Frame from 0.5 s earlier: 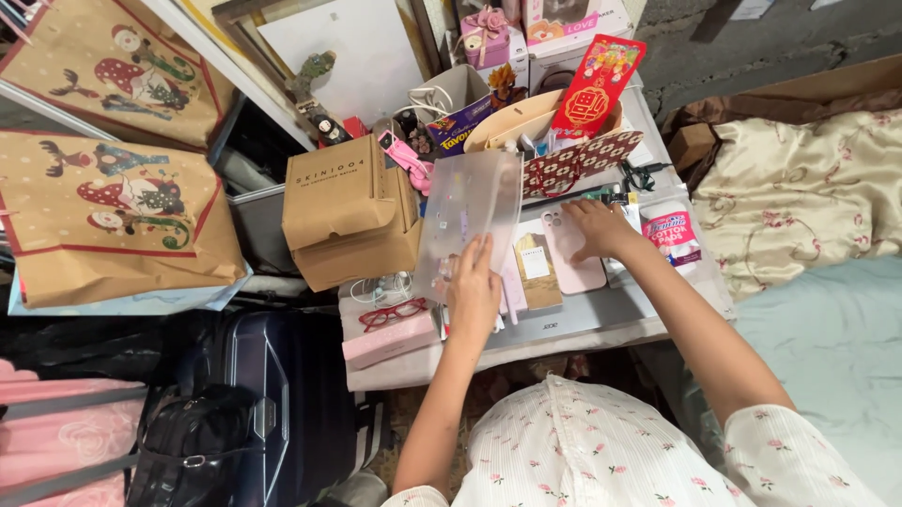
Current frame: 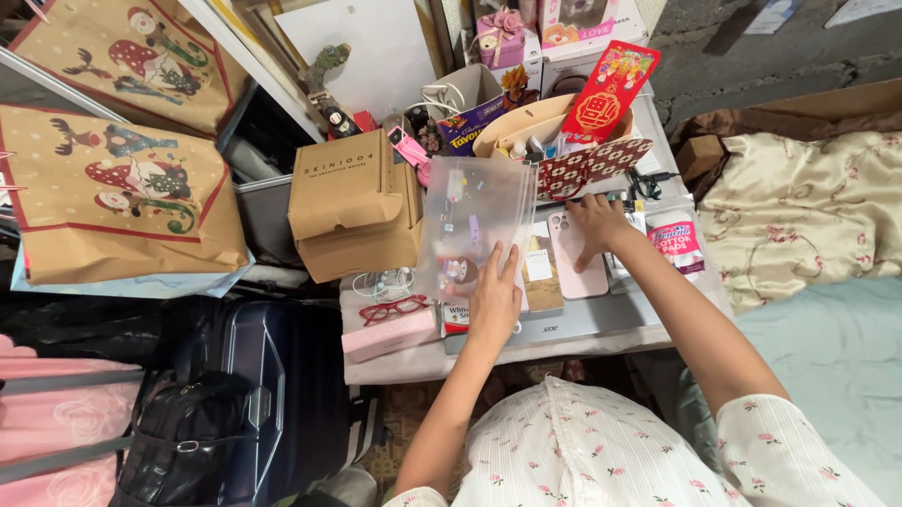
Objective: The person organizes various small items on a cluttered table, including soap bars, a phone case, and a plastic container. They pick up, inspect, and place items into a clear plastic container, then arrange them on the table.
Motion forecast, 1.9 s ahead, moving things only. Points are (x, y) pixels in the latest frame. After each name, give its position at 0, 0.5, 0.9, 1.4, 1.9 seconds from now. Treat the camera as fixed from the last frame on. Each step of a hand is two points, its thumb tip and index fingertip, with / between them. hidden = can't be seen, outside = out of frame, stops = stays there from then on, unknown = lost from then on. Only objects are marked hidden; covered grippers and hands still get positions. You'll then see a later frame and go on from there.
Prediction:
pink phone case: (576, 255) (580, 256) (585, 232) (577, 239) (575, 249)
left hand: (510, 288)/(514, 248) (509, 286)/(512, 247) (523, 281)/(524, 252) (542, 244)/(536, 220) (558, 242)/(559, 234)
right hand: (576, 272)/(569, 206) (574, 245)/(574, 213) (601, 220)/(591, 205) (599, 214)/(593, 202) (595, 228)/(592, 215)

